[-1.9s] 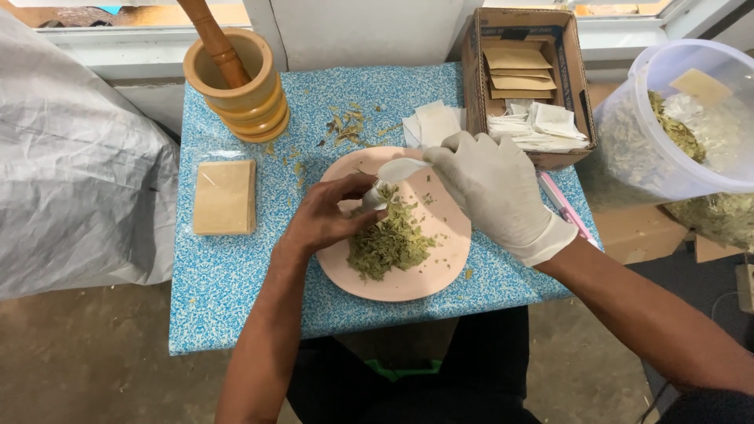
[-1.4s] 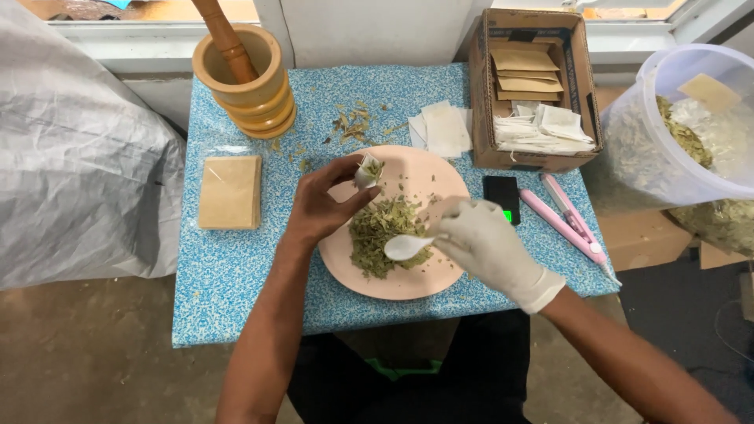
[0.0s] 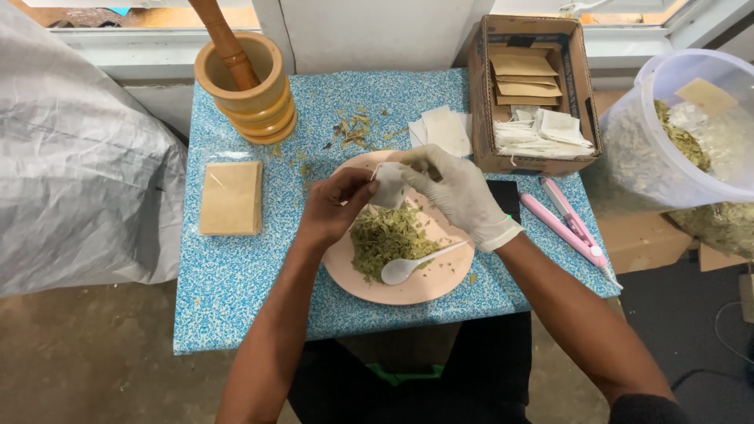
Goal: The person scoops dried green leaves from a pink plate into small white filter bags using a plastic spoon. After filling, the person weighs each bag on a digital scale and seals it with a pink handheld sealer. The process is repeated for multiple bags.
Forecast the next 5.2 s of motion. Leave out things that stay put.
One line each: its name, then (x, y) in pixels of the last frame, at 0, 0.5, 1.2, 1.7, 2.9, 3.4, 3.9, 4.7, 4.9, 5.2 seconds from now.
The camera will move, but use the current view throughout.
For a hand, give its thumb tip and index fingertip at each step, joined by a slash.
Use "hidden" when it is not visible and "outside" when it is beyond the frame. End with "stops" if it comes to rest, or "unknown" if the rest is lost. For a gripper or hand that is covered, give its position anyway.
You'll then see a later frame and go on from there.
small white filter bag: (389, 185) (391, 177) (400, 178) (397, 184) (518, 183) (516, 186) (517, 185) (509, 186) (477, 190) (417, 193)
left hand: (371, 186)/(376, 177) (375, 181)/(375, 158) (361, 177)/(370, 156) (378, 188)/(383, 165) (337, 164)/(348, 154) (339, 166)/(349, 156) (340, 166)/(349, 155) (356, 176)/(362, 164) (430, 226)/(429, 182) (416, 205)/(412, 194)
right hand: (400, 175)/(402, 158) (407, 173)/(402, 162) (418, 177)/(415, 163) (411, 186)/(410, 170) (531, 189)/(534, 171) (530, 190)/(532, 172) (526, 189)/(532, 171) (520, 185)/(523, 172) (496, 193)/(495, 181) (455, 187)/(458, 150)

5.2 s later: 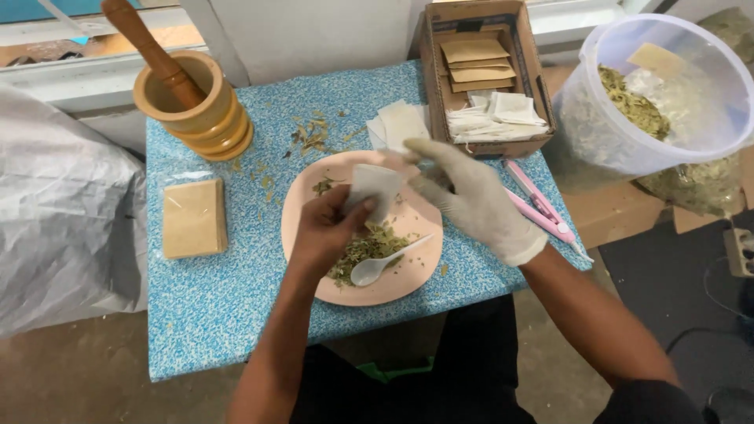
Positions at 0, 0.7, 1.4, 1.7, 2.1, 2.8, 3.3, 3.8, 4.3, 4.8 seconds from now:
white plastic spoon: (382, 263) (382, 263) (382, 263) (382, 263) (382, 263) (386, 258) (428, 242) (407, 237) (412, 222) (393, 177)
small white filter bag: (373, 190) (296, 173) (322, 191) (318, 199) (328, 197) (315, 186) (321, 187) (330, 192) (333, 202) (345, 212)
left hand: (372, 202)/(369, 191) (291, 184)/(301, 166) (309, 196)/(320, 191) (315, 203)/(314, 192) (315, 198)/(319, 195) (310, 194)/(308, 187) (311, 197)/(320, 185) (319, 200)/(324, 176) (316, 206)/(327, 184) (330, 214)/(343, 186)
right hand: (405, 180)/(406, 142) (513, 223)/(536, 202) (429, 209)/(418, 189) (320, 217)/(324, 186) (333, 192)/(338, 178) (410, 252)/(404, 237) (456, 227)/(455, 225) (436, 226)/(438, 229) (438, 211)/(435, 215) (427, 167)/(418, 157)

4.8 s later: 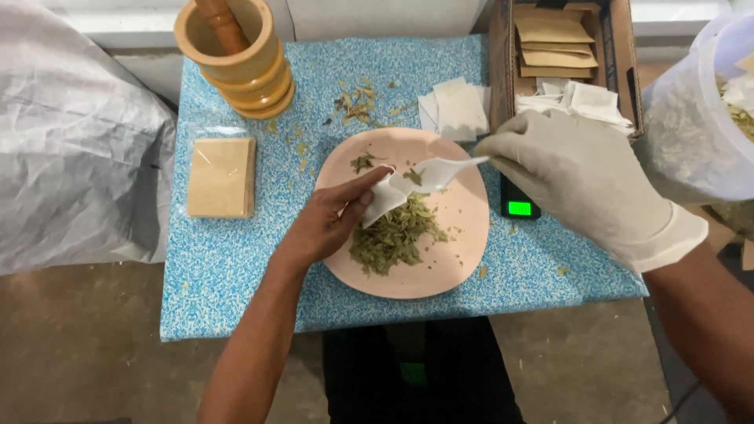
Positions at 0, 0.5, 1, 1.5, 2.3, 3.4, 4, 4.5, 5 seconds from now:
white plastic spoon: (450, 167) (460, 162) (449, 215) (464, 189) (425, 227) (412, 251) stops
small white filter bag: (384, 198) (376, 189) (376, 184) (381, 193) (364, 168) (450, 156) (486, 157) (535, 170) (536, 171)
left hand: (367, 198)/(386, 169) (363, 193)/(374, 160) (355, 184)/(372, 154) (366, 193)/(382, 164) (344, 174)/(350, 139) (355, 175)/(356, 138) (352, 173)/(358, 137) (346, 168)/(353, 142) (347, 167)/(357, 144)
right hand: (490, 161)/(481, 148) (499, 148)/(496, 142) (481, 204)/(479, 205) (505, 183)/(492, 173) (453, 224)/(449, 218) (466, 165)/(468, 152) (492, 163)/(501, 143) (546, 171)/(552, 159) (549, 178)/(555, 161)

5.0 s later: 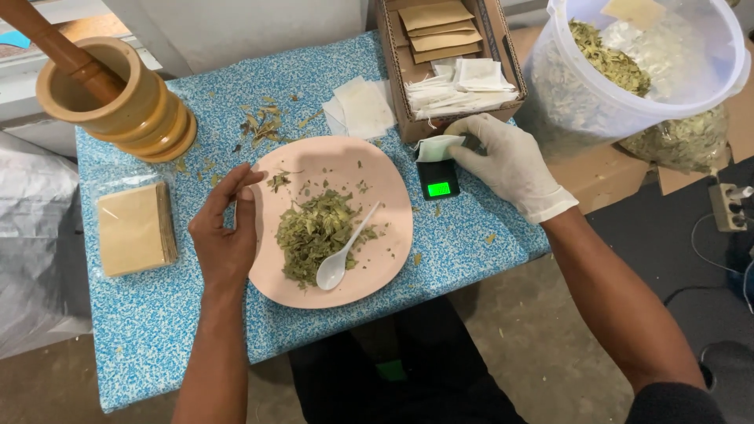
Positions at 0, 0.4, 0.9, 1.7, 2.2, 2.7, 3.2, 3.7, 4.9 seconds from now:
small white filter bag: (437, 148) (437, 151) (437, 151) (253, 203) (256, 194) (254, 192) (272, 199) (302, 219) (287, 223)
pink handheld sealer: (500, 178) (500, 178) (500, 178) (500, 178) (500, 178) (502, 176) (494, 171) (347, 219) (317, 206)
left hand: (244, 190)/(246, 165) (245, 190)/(250, 168) (247, 190)/(253, 169) (266, 200)/(266, 198) (249, 191)/(269, 177) (267, 200)/(267, 178) (276, 210)/(282, 189) (307, 230)/(315, 191) (304, 237)/(299, 185)
right hand: (450, 152)/(451, 135) (450, 154)/(450, 135) (448, 153)/(449, 135) (345, 193)/(329, 157) (495, 161)/(502, 127) (502, 170)/(525, 136) (495, 192)/(496, 163) (361, 242)/(347, 193) (329, 222)/(322, 183)

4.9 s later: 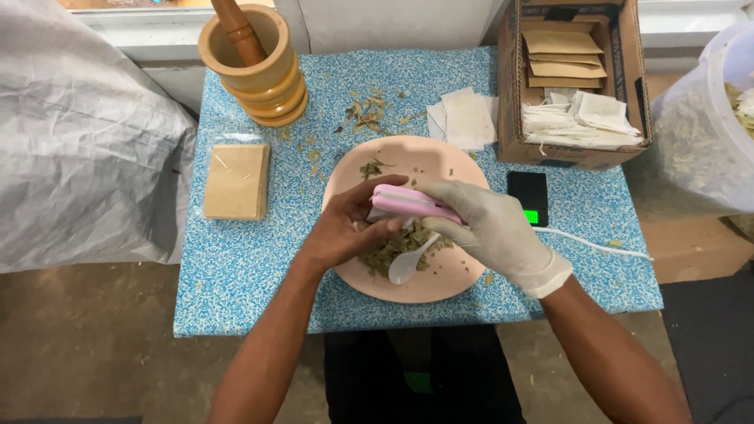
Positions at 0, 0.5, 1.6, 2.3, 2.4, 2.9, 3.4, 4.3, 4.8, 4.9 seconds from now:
small white filter bag: (388, 213) (386, 201) (397, 165) (399, 170) stops
pink handheld sealer: (418, 205) (412, 192) (418, 156) stops
left hand: (402, 231)/(405, 181) (385, 207)/(377, 170) (381, 169)/(374, 136) (389, 169)/(386, 143) (387, 166)/(387, 144) (386, 166)/(385, 150) (383, 164)/(383, 152) stops
right hand: (423, 222)/(424, 184) (422, 206)/(418, 168) (430, 171)/(425, 142) (426, 173)/(424, 141) (428, 174)/(426, 142) (427, 178)/(426, 147) stops

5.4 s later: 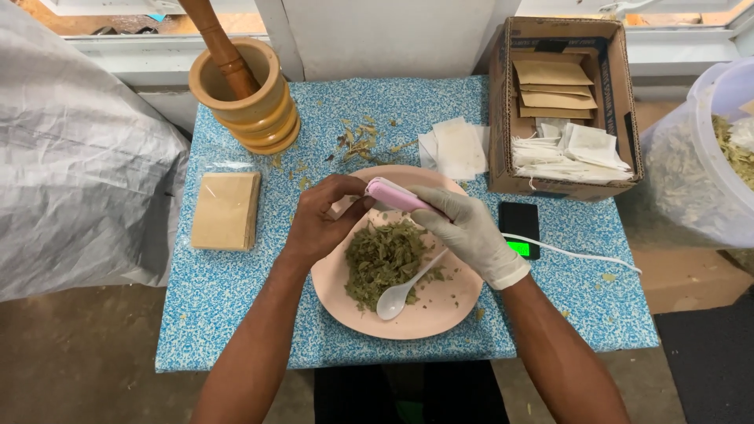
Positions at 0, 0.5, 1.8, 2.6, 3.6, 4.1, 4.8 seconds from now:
small white filter bag: (385, 207) (385, 208) (376, 210) (375, 215) (377, 215) (374, 220) (385, 204)
left hand: (369, 197)/(373, 191) (369, 198)/(371, 194) (348, 178)/(353, 176) (357, 189)/(369, 177) (352, 186)/(359, 181) (356, 187)/(363, 183) (366, 200)/(373, 183)
right hand: (410, 211)/(406, 184) (413, 207)/(408, 186) (413, 219)/(414, 189) (411, 223)/(410, 190) (416, 221)/(414, 188) (402, 227)/(401, 192) (418, 214)/(419, 185)

